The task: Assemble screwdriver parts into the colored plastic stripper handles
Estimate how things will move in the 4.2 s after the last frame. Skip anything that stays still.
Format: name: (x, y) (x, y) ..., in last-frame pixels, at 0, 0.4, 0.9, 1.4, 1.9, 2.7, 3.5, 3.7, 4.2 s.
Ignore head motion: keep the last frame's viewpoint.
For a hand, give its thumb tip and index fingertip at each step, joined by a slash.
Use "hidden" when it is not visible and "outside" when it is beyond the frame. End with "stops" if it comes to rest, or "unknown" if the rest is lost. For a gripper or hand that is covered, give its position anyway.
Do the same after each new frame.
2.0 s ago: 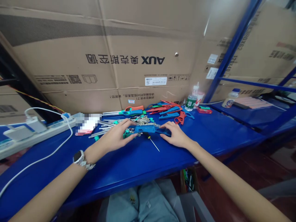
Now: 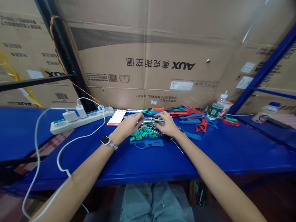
silver metal shaft: (141, 121) (140, 115) (140, 115) (142, 121) (144, 128) (144, 129) hidden hidden hidden
small component with thin wire: hidden (157, 122) (153, 125) (161, 126) (152, 126) (151, 127) (150, 124) stops
left hand: (143, 120)/(143, 121) (143, 116)/(145, 114) (142, 116)/(144, 112) (144, 122)/(147, 119) (148, 128)/(148, 129) (147, 130)/(149, 130) (146, 128)/(149, 126) (147, 130)/(146, 128) (148, 128)/(146, 128)
right hand: (157, 123)/(154, 118) (154, 122)/(154, 111) (151, 120)/(147, 126) (161, 111)/(156, 123) (149, 125)/(151, 127) (148, 123)/(154, 131) stops

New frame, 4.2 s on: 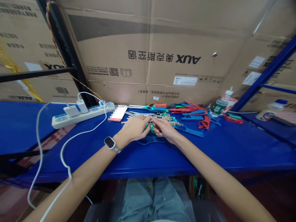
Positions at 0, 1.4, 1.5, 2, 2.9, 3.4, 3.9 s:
silver metal shaft: hidden hidden hidden hidden (118, 124) (115, 129) (118, 132)
small component with thin wire: (152, 121) (153, 119) (153, 120) (154, 121) (156, 128) (153, 134) (154, 134)
left hand: (149, 124)/(147, 125) (149, 121)/(144, 124) (150, 121)/(143, 125) (146, 119)/(141, 125) (143, 126)/(141, 129) (139, 135)/(138, 138) (148, 142)/(147, 142)
right hand: (149, 117)/(154, 126) (152, 117)/(155, 123) (153, 116)/(155, 123) (153, 116)/(155, 122) (156, 132)/(154, 128) (155, 136)/(151, 135) (155, 136)/(151, 133)

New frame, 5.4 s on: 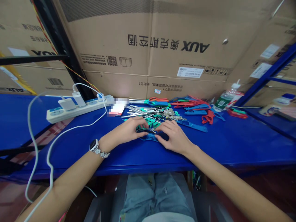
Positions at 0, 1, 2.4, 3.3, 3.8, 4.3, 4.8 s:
left hand: (148, 133)/(148, 130) (134, 135)/(138, 133) (151, 139)/(146, 142) (151, 134)/(153, 136) stops
right hand: (156, 134)/(156, 133) (150, 134)/(153, 133) (151, 131)/(152, 135) (154, 130)/(153, 133) (162, 138)/(155, 136) (159, 142)/(155, 138) (159, 142)/(153, 138)

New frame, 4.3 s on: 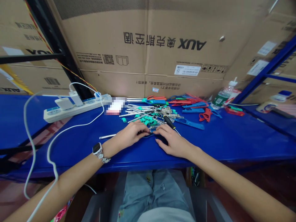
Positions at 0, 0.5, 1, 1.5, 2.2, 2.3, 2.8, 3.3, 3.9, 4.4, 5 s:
left hand: (148, 133)/(150, 135) (148, 134)/(150, 136) (148, 134)/(150, 136) (147, 134)/(149, 137) (148, 134)/(147, 138) (147, 134)/(147, 138) (147, 136)/(148, 140) (148, 135)/(149, 141) (151, 141)/(151, 140) (148, 137)/(152, 135) (148, 137)/(152, 135)
right hand: (156, 140)/(152, 136) (155, 140)/(150, 136) (156, 140)/(152, 136) (156, 138)/(152, 136) (157, 137)/(151, 135) (157, 137)/(151, 135) (155, 139)/(150, 136) (158, 139)/(151, 129) (156, 141)/(152, 138) (155, 126)/(153, 126) (156, 124)/(154, 124)

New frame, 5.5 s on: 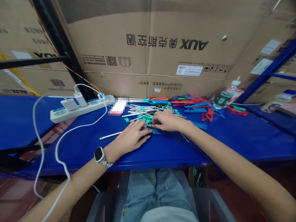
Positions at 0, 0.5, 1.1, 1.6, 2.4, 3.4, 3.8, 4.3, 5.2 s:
silver metal shaft: (111, 136) (111, 135) (111, 135) (111, 135) (109, 135) (107, 136) (107, 137) (115, 134) (116, 133)
left hand: (150, 135)/(154, 132) (150, 125)/(150, 121) (152, 125)/(152, 125) (153, 126)/(151, 126) (149, 135)/(148, 128) (147, 132)/(148, 130) (142, 131)/(148, 130) (154, 135)/(153, 130) (154, 136)/(154, 132)
right hand: (154, 126)/(155, 126) (155, 120)/(154, 121) (157, 121)/(155, 123) (156, 121)/(154, 124) (159, 125)/(156, 128) (159, 128)/(154, 129) (159, 126)/(157, 127) (160, 123)/(160, 128) (162, 132)/(155, 130)

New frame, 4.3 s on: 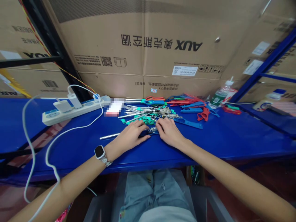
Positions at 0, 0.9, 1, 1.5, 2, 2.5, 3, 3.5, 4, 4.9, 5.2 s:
silver metal shaft: (110, 136) (110, 134) (111, 135) (112, 133) (111, 130) (102, 132) (103, 131) stops
left hand: (150, 136)/(149, 130) (150, 137)/(151, 132) (150, 137)/(151, 132) (149, 136)/(149, 131) (152, 134)/(154, 129) (140, 132)/(142, 127) (138, 128)/(140, 132) (141, 127)/(140, 131) (141, 127)/(141, 131) (135, 124)/(139, 125) (134, 121)/(137, 121)
right hand: (156, 124)/(157, 129) (158, 132)/(152, 131) (159, 132)/(152, 131) (158, 138)/(153, 132) (156, 138)/(151, 129) (157, 133)/(152, 130) (153, 127)/(155, 128) (150, 127)/(150, 129) (151, 127)/(151, 130) (147, 122)/(146, 120) (146, 119)/(147, 119)

